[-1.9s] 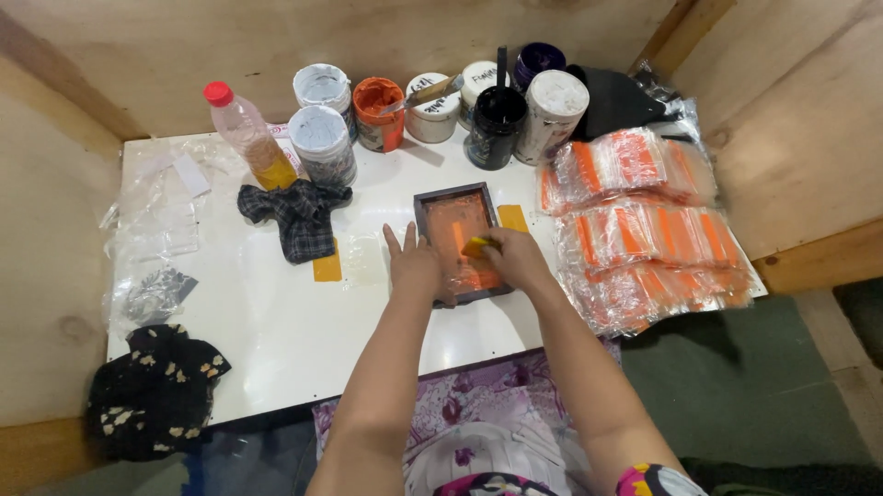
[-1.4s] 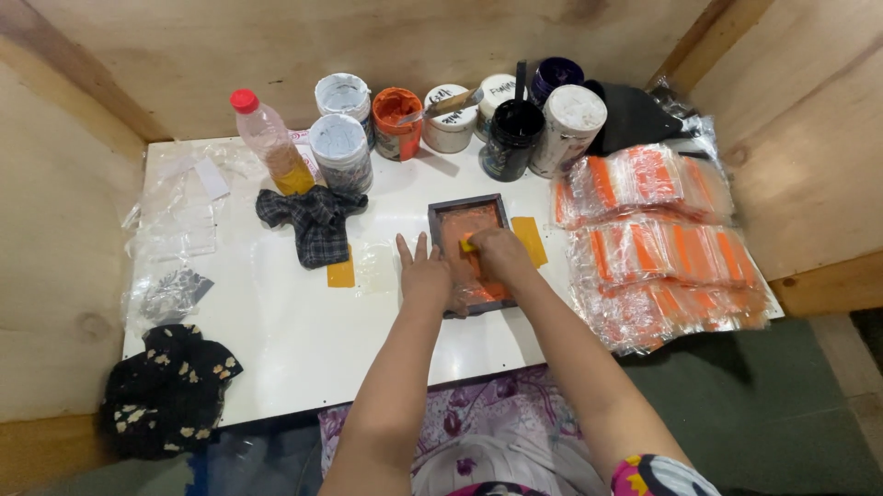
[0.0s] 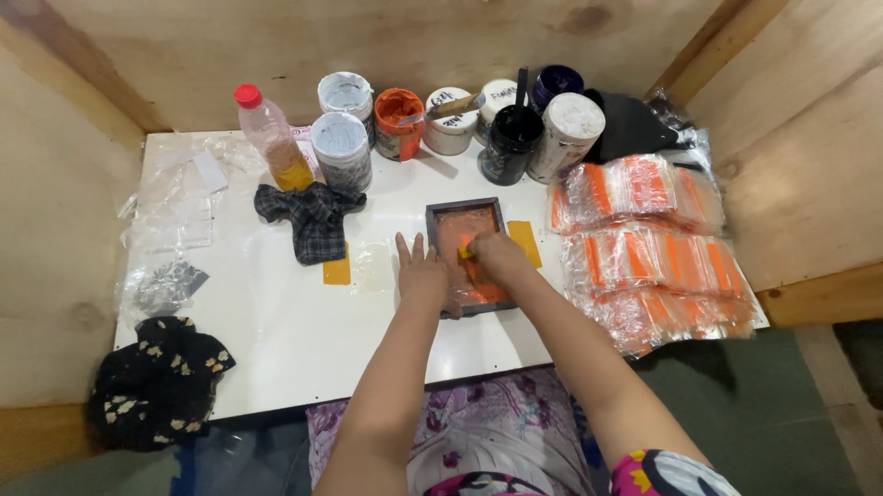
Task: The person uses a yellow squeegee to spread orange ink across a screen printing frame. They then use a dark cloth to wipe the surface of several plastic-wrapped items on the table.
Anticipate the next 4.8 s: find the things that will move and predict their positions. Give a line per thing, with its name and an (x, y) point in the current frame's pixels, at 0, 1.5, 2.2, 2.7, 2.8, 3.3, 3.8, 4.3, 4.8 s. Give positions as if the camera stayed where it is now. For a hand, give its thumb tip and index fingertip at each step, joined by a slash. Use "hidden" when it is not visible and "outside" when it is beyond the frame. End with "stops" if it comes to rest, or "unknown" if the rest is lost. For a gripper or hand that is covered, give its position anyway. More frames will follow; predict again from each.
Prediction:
yellow squeegee: (465, 252) (466, 277) (461, 228) (468, 280) (469, 281) (466, 224) (467, 277) (477, 219) (477, 270)
right hand: (480, 272)/(475, 259) (486, 284)/(477, 283) (470, 226)/(469, 230) (484, 291)/(479, 285) (485, 294)/(480, 286) (473, 226)/(463, 220) (484, 287)/(478, 283) (487, 221)/(477, 218) (489, 275)/(480, 269)

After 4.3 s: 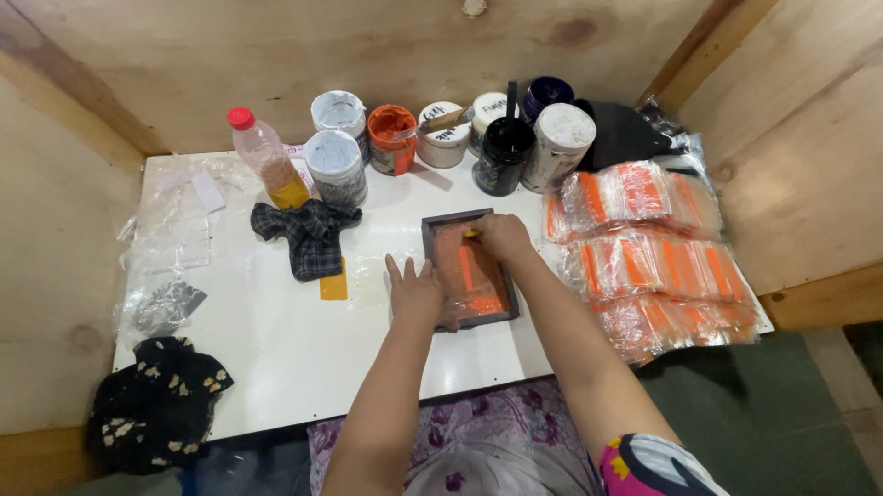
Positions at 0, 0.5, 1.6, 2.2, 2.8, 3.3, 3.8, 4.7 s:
yellow squeegee: (470, 231) (472, 283) (462, 297) (482, 308) (478, 309) (478, 309) (478, 309) (492, 307)
left hand: (435, 314)/(437, 272) (430, 313)/(434, 272) (422, 313)/(432, 271) (419, 303)/(404, 282) (419, 304)/(408, 277) (418, 308)/(403, 275) (424, 311)/(409, 280) (430, 309)/(410, 281)
right hand: (481, 234)/(471, 231) (483, 288)/(474, 282) (483, 305)/(477, 301) (493, 315)/(493, 291) (494, 290)/(504, 287) (495, 290)/(501, 287) (500, 294)/(506, 290) (508, 290)/(511, 286)

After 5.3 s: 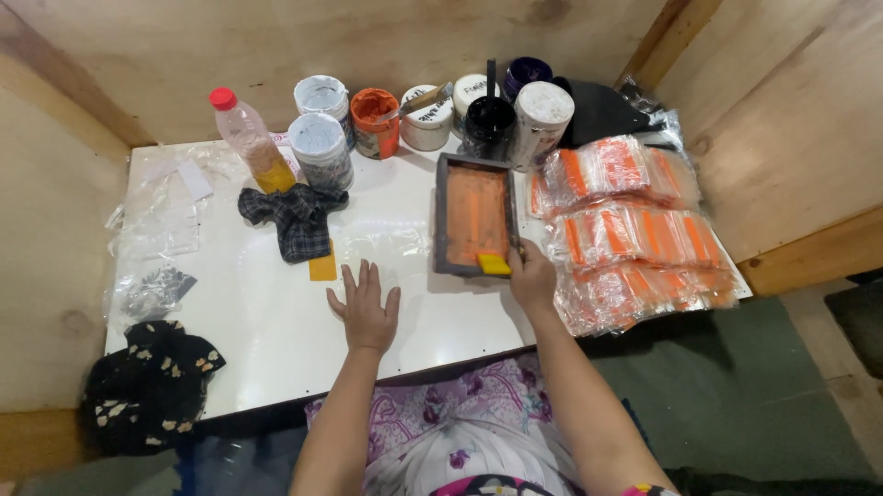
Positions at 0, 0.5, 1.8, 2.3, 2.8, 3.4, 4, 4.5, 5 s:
yellow squeegee: (493, 263) (428, 288) (420, 292) (421, 290) (427, 289) (429, 291) (428, 291) (428, 269) (430, 270)
screen printing frame: (476, 215) (406, 248) (399, 251) (400, 251) (407, 249) stops
left hand: (396, 287)/(375, 267) (373, 296)/(371, 276) (374, 296)/(370, 286) (374, 294)/(370, 285) (379, 295)/(374, 282) (379, 296)/(379, 275) (399, 303)/(386, 276) (380, 296)/(382, 273) (394, 301)/(381, 272)
right hand: (509, 248)/(511, 242) (444, 269)/(447, 263) (433, 273)/(441, 266) (437, 270)/(441, 267) (443, 268)/(448, 263) (444, 270)/(449, 262) (435, 308)/(433, 293) (440, 271)/(433, 267) (443, 274)/(438, 266)

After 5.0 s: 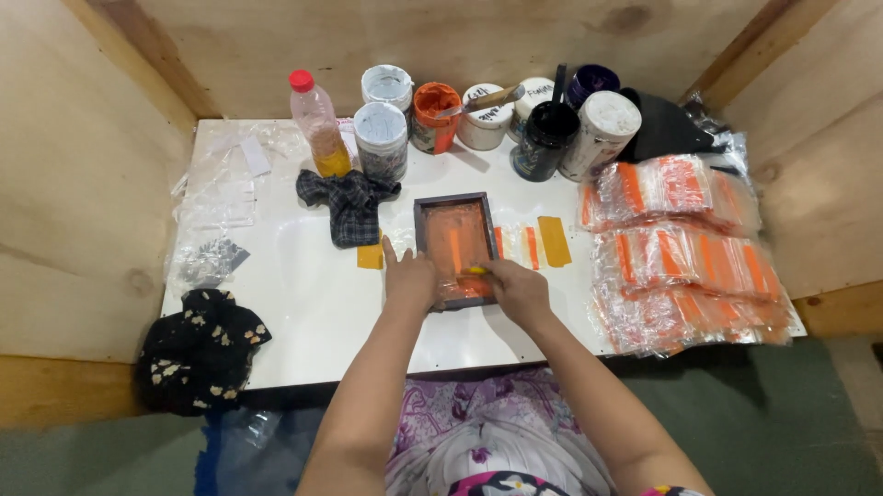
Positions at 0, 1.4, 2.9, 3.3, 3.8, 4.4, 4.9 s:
yellow squeegee: (475, 270) (457, 252) (446, 213) (451, 267) (463, 216) (470, 268) (444, 238)
right hand: (487, 276)/(483, 267) (465, 260)/(463, 256) (458, 217)/(455, 217) (472, 277)/(465, 273) (476, 221)/(470, 219) (478, 273)/(482, 274) (456, 240)/(452, 244)

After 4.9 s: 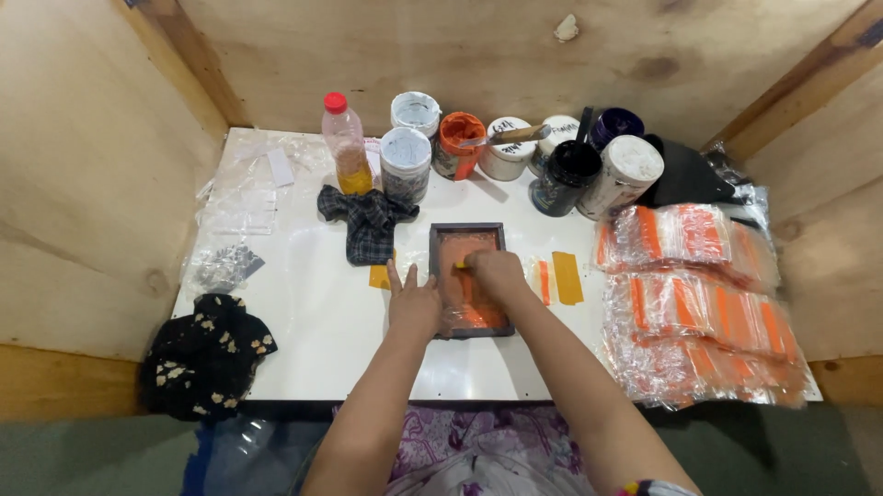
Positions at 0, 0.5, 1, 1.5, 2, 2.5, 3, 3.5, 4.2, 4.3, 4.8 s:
yellow squeegee: (461, 265) (470, 247) (464, 287) (480, 317) (483, 319) (483, 319) (491, 319) (558, 307) (444, 317) stops
screen printing frame: (470, 280) (470, 280) (470, 280) (470, 280) (470, 280) (471, 278) (472, 278) (543, 261) (432, 273) stops
left hand: (441, 317)/(438, 289) (443, 322)/(437, 291) (439, 316)/(442, 290) (439, 300)/(424, 277) (420, 303)/(418, 281) (425, 302)/(423, 282) (425, 304)/(423, 286) (428, 306)/(423, 282) (409, 318)/(394, 294) stops
right hand: (472, 268)/(468, 271) (478, 255)/(475, 254) (480, 294)/(475, 297) (494, 329)/(481, 305) (518, 307)/(525, 290) (497, 308)/(509, 300) (507, 306)/(511, 302) (576, 293)/(577, 292) (465, 300)/(471, 294) (462, 301)/(467, 295) (458, 301)/(464, 300)

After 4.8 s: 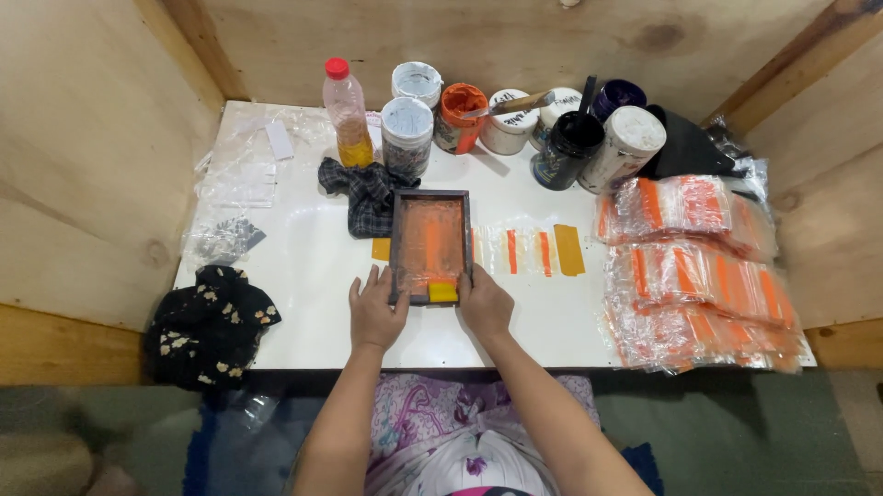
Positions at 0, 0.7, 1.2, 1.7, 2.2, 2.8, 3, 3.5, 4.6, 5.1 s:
dark plaid cloth: (366, 193) (366, 193) (366, 193) (344, 178) (292, 219) stops
left hand: (407, 290)/(393, 271) (402, 288)/(392, 270) (369, 253)/(345, 240) (309, 210)/(301, 200) (335, 236)/(288, 233) (397, 271)/(396, 255) (395, 270)/(393, 250) (392, 272)/(392, 249) stops

